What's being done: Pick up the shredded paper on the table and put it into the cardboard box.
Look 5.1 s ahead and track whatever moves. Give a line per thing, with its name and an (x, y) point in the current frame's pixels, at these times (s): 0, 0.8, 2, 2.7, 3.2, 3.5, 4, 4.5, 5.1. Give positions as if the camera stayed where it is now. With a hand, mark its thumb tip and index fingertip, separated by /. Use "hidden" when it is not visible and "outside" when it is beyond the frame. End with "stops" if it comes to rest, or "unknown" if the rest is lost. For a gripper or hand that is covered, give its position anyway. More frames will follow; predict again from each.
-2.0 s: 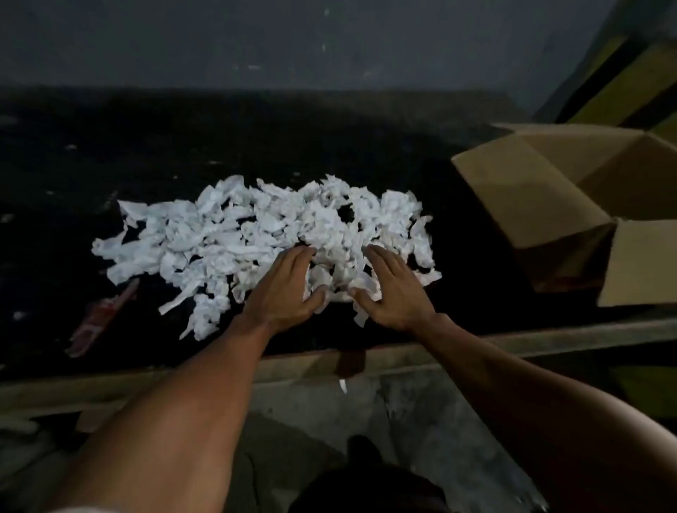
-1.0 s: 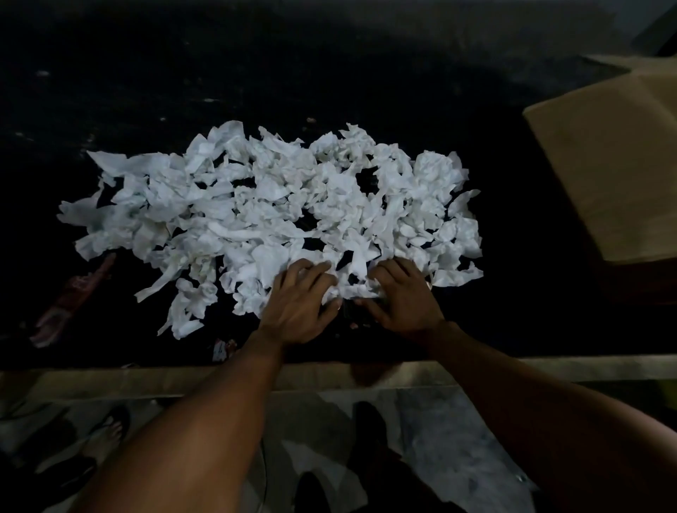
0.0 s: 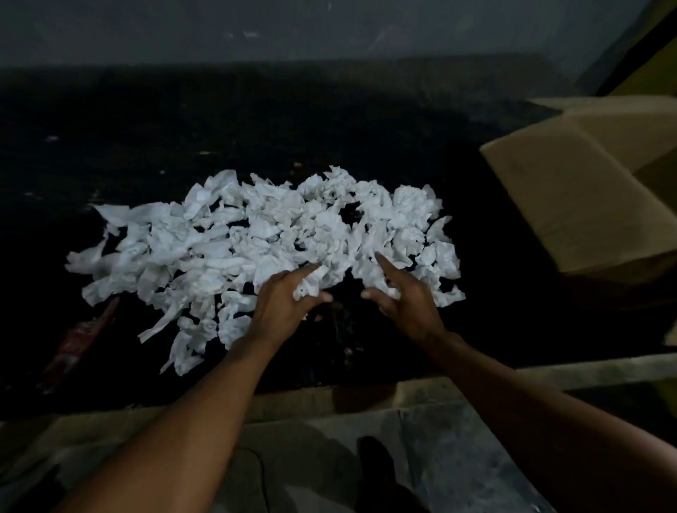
handful of white shredded paper: (309, 283) (405, 152) outside (638, 201) stops
handful of white shredded paper: (383, 281) (548, 174) outside (656, 203) (656, 203) (656, 203) (656, 203) hidden hidden
left hand: (332, 296)/(319, 264) (444, 180)/(428, 117) outside outside/(656, 139) outside outside/(632, 157) (496, 371)/(425, 326) (413, 323)/(383, 289) (389, 279)/(376, 251)
right hand: (362, 290)/(378, 249) (516, 187)/(575, 119) outside outside outside outside (534, 312)/(505, 251) (448, 300)/(448, 258) (408, 281)/(408, 223)

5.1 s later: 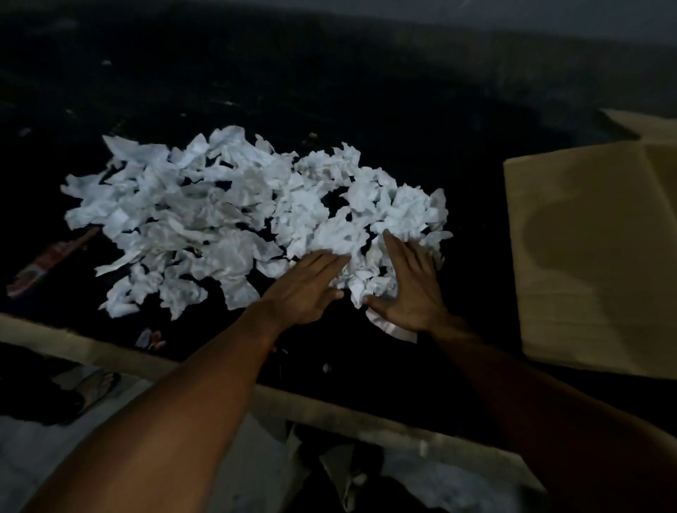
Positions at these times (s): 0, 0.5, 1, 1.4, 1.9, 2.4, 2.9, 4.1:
handful of white shredded paper: (330, 269) (338, 267) (340, 268) (342, 270) (326, 224) (342, 120) (609, 102) outside
handful of white shredded paper: (387, 296) (377, 289) (378, 292) (384, 286) (398, 238) (480, 164) outside outside
left hand: (344, 288)/(345, 253) (346, 280)/(338, 275) (337, 271)/(343, 264) (341, 269)/(340, 267) (344, 230)/(326, 196) (381, 149)/(365, 81) (668, 144)/(634, 43) outside
right hand: (363, 296)/(388, 231) (364, 287)/(378, 271) (369, 279)/(374, 264) (374, 278)/(380, 264) (380, 228)/(400, 196) (456, 137)/(491, 80) outside outside

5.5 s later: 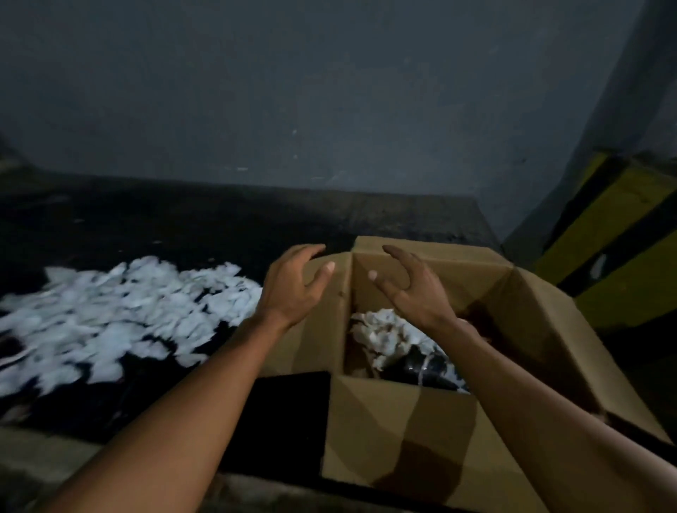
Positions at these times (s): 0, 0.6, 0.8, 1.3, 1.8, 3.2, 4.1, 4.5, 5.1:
handful of white shredded paper: hidden hidden hidden (165, 299) (207, 285) (213, 258) (155, 232) (216, 226) (431, 258)
handful of white shredded paper: hidden (246, 306) (246, 306) (246, 306) (245, 297) (243, 277) (208, 233) (276, 236) (504, 268)
left hand: (331, 263)/(323, 247) (49, 382)/(54, 354) (38, 391)/(46, 362) (150, 324)/(160, 305) (215, 291)/(223, 274) (223, 254)/(228, 249) (178, 221)/(183, 195) (240, 215)/(251, 188) (446, 247)/(428, 222)
right hand: (372, 270)/(385, 243) (105, 349)/(146, 313) (103, 369)/(147, 335) (197, 310)/(217, 294) (233, 296)/(248, 277) (240, 267)/(256, 255) (213, 220)/(237, 202) (283, 216)/(310, 200) (484, 247)/(497, 230)

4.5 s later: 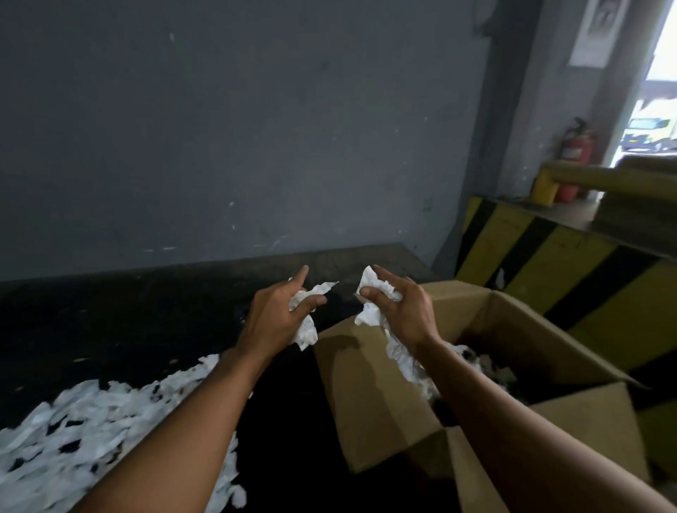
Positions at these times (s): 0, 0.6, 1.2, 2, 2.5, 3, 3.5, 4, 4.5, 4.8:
handful of white shredded paper: (308, 311) (481, 296) (471, 323) (453, 361) hidden hidden hidden hidden hidden hidden
handful of white shredded paper: (379, 307) (533, 292) (516, 323) (522, 348) (522, 348) hidden hidden hidden hidden hidden
handful of white shredded paper: hidden hidden hidden hidden hidden hidden hidden outside outside (140, 508)
left hand: (324, 295)/(306, 266) (481, 285)/(450, 268) (475, 315)/(448, 302) (454, 308)/(432, 293) (408, 329)/(374, 308) (224, 479)/(186, 449) outside outside outside/(158, 477) (174, 508)/(166, 496)
right hand: (362, 287)/(372, 267) (502, 279)/(498, 264) (485, 318)/(484, 311) (481, 303)/(479, 285) (429, 321)/(423, 288) (273, 431)/(282, 372) outside/(195, 492) outside/(185, 469) (180, 502)/(186, 445) (186, 491)/(195, 467)

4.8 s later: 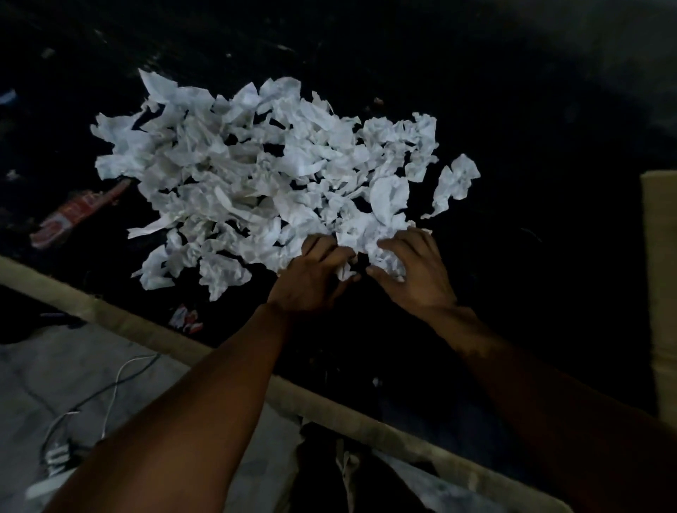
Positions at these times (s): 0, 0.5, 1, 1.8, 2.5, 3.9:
handful of white shredded paper: (333, 259) (339, 254) (337, 261) (347, 256) (338, 141) outside
handful of white shredded paper: (390, 259) (397, 257) (401, 263) (423, 250) (501, 151) outside
left hand: (358, 273)/(350, 255) (353, 269)/(347, 250) (356, 278)/(341, 269) (366, 257)/(366, 218) (400, 153)/(339, 36) outside
right hand: (371, 264)/(382, 245) (389, 265)/(389, 243) (387, 264)/(396, 257) (402, 254)/(408, 224) (437, 141)/(486, 56) outside

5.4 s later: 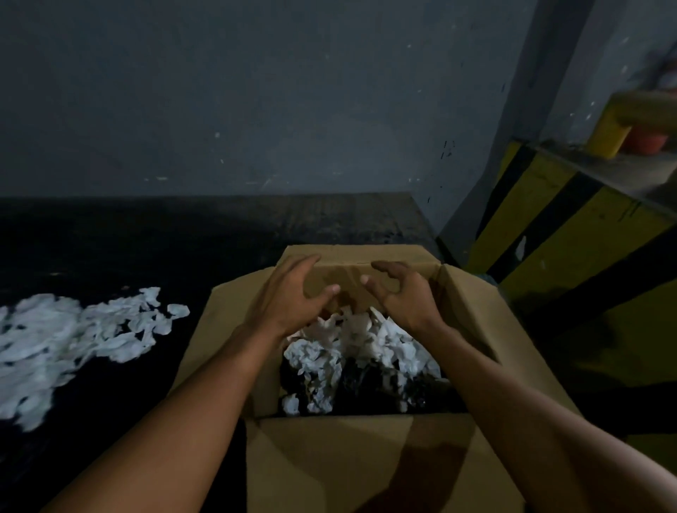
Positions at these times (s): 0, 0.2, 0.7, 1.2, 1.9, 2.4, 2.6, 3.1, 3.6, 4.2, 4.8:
left hand: (336, 284)/(317, 252) (309, 280)/(286, 243) (82, 320)/(63, 276) outside outside outside outside outside outside outside outside
right hand: (364, 276)/(373, 262) (332, 270)/(341, 255) (131, 304)/(162, 269) outside outside outside outside outside outside outside outside

